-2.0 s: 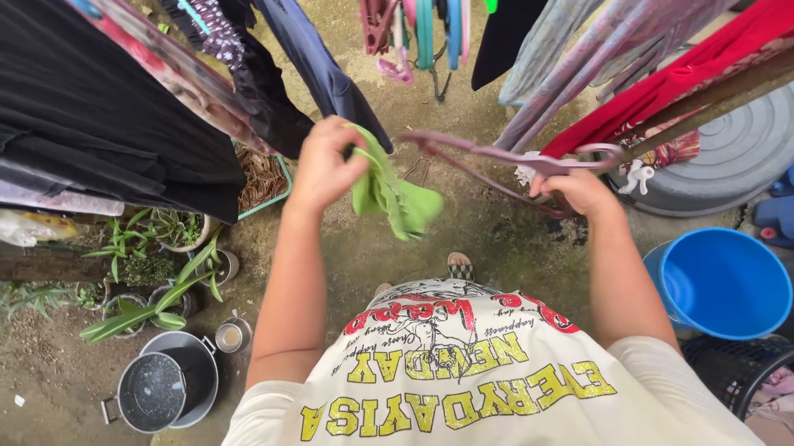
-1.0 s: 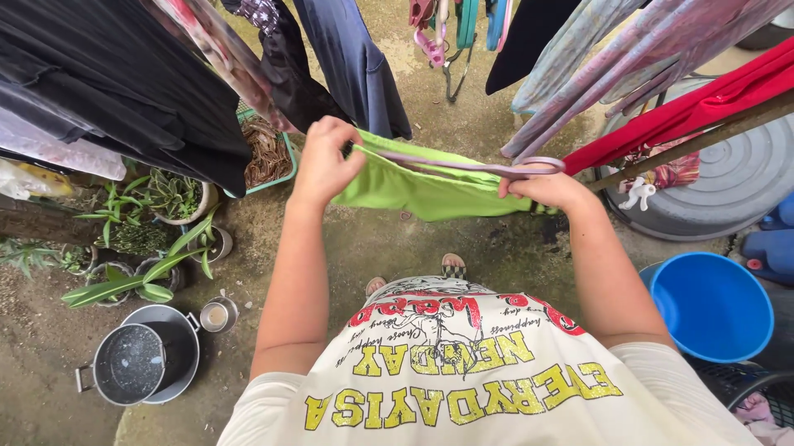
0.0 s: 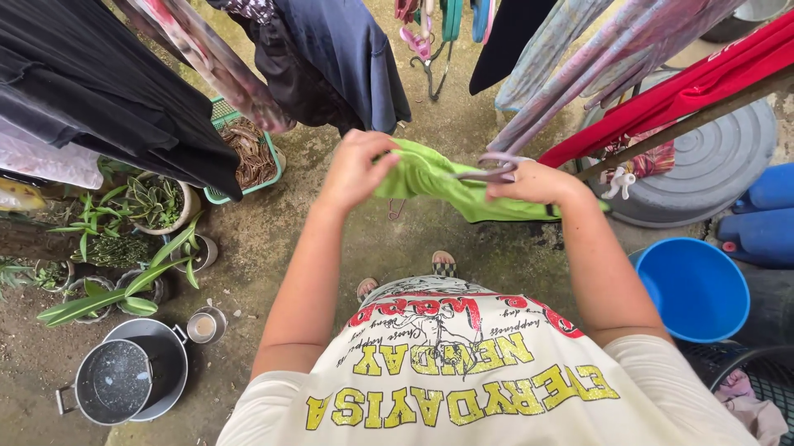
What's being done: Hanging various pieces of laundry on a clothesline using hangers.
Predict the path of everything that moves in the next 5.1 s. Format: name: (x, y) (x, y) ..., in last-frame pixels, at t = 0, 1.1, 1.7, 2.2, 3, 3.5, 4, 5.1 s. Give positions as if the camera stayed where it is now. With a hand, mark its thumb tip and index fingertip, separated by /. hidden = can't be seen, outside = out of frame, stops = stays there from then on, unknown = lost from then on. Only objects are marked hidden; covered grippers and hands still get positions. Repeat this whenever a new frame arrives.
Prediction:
lime green garment with black trim: (453, 186) (570, 152) outside outside outside outside outside hidden
mauve plastic hanger: (494, 173) (600, 60) outside outside outside outside outside hidden
left hand: (396, 157)/(394, 148) (524, 61)/(536, 27) (540, 32)/outside outside outside outside unknown
right hand: (494, 197)/(481, 176) (623, 187)/(622, 159) outside outside outside outside outside (567, 341)/(566, 332)

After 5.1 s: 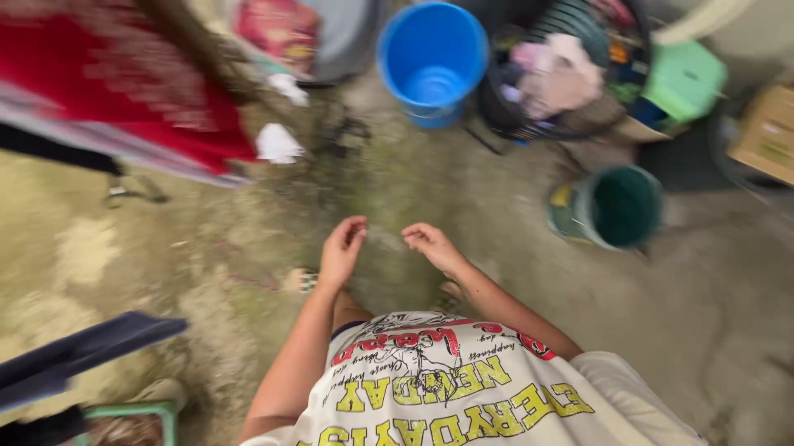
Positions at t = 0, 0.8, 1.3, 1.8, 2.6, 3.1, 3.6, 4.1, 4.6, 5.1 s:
grey-blue underwear: hidden (497, 84) (497, 84) (497, 84) (500, 80) (509, 81) (552, 74) (516, 163) (364, 350) (239, 430)
dark grey bra: (506, 84) (506, 84) (506, 84) (539, 27) (546, 52) (546, 52) (546, 52) (546, 52) hidden hidden
left hand: (365, 232)/(365, 221) (540, 165)/(537, 150) (536, 110)/(519, 95) (536, 104)/(520, 88) (539, 97)/(524, 84) (534, 104)/(518, 88) (542, 61)/(518, 59) (519, 157)/(517, 164) outside outside
right hand: (409, 239)/(403, 234) (554, 147)/(547, 144) (501, 117)/(498, 122) (568, 14)/(555, 17) (510, 72)/(504, 57) (529, 62)/(531, 56) (613, 22)/(604, 15) (577, 152)/(551, 160) (398, 305)/(388, 298) (103, 367)/(69, 368)

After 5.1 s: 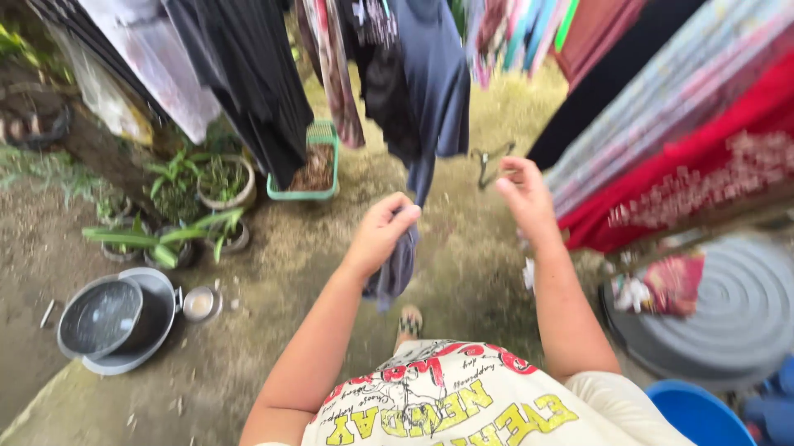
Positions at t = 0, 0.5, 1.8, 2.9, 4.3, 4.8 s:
grey-blue underwear: (393, 266) (418, 97) (605, 87) (499, 93) (485, 95) (510, 97)
dusty pink clip hanger: (490, 31) (490, 31) outside (630, 21) outside outside
bunch of colourful plastic hangers: (536, 31) (536, 31) outside outside stops
left hand: (414, 210)/(410, 221) (436, 33)/(444, 19) outside (537, 48)/(552, 7) (508, 60)/(511, 56) (523, 62)/(528, 61)
right hand: (491, 189)/(492, 171) (433, 7)/outside outside (544, 69)/(582, 59) (541, 7)/outside outside

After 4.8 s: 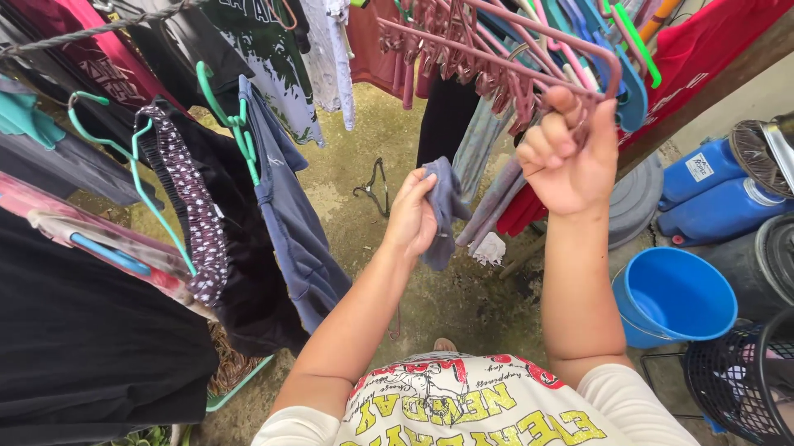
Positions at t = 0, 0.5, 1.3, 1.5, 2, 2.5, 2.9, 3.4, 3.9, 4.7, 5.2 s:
grey-blue underwear: (443, 211) (461, 226) (490, 218) (486, 222) (479, 208) (457, 212) (432, 212) (445, 197) (449, 195) (433, 191) (431, 191)
dusty pink clip hanger: (496, 56) (466, 46) (439, 65) (425, 68) (432, 70) (439, 78) (479, 85) (469, 86) (492, 83) (461, 82) (457, 79)
left hand: (434, 177)/(435, 171) (469, 180)/(469, 174) (482, 177)/(486, 174) (482, 180)/(483, 177) (473, 190)/(470, 183) (394, 244)/(396, 237) (398, 184)/(396, 181) (452, 140)/(453, 126) (471, 142)/(463, 131) (422, 160)/(411, 140) (423, 155)/(420, 151)
right hand: (597, 110)/(554, 104) (556, 97)/(573, 79) (498, 135)/(489, 129) (493, 142)/(486, 132) (494, 140)/(486, 131) (528, 125)/(513, 121) (479, 142)/(483, 122) (479, 142)/(477, 130) (460, 168)/(471, 140) (421, 120)/(421, 109) (417, 121)/(413, 112)

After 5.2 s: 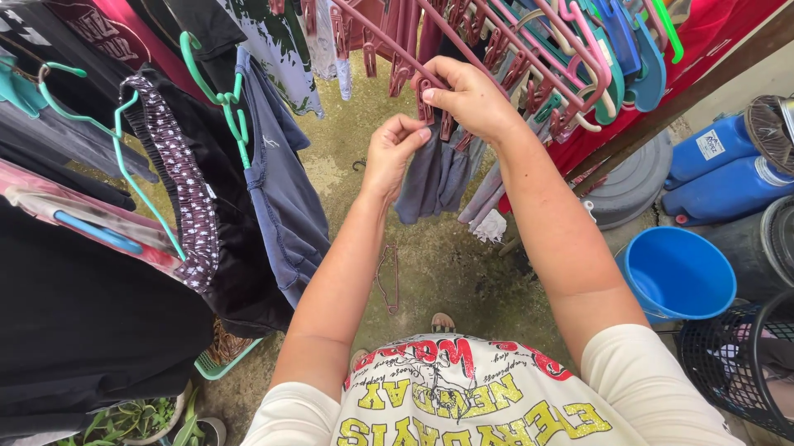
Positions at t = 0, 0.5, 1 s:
grey-blue underwear: (434, 171) (442, 173) (403, 136)
dusty pink clip hanger: (465, 50) (469, 46) (508, 73)
left hand: (427, 133)/(424, 129) (428, 116)/(424, 106) (459, 262)/(454, 227)
right hand: (422, 96)/(417, 87) (431, 100)/(425, 70) (468, 271)/(469, 248)

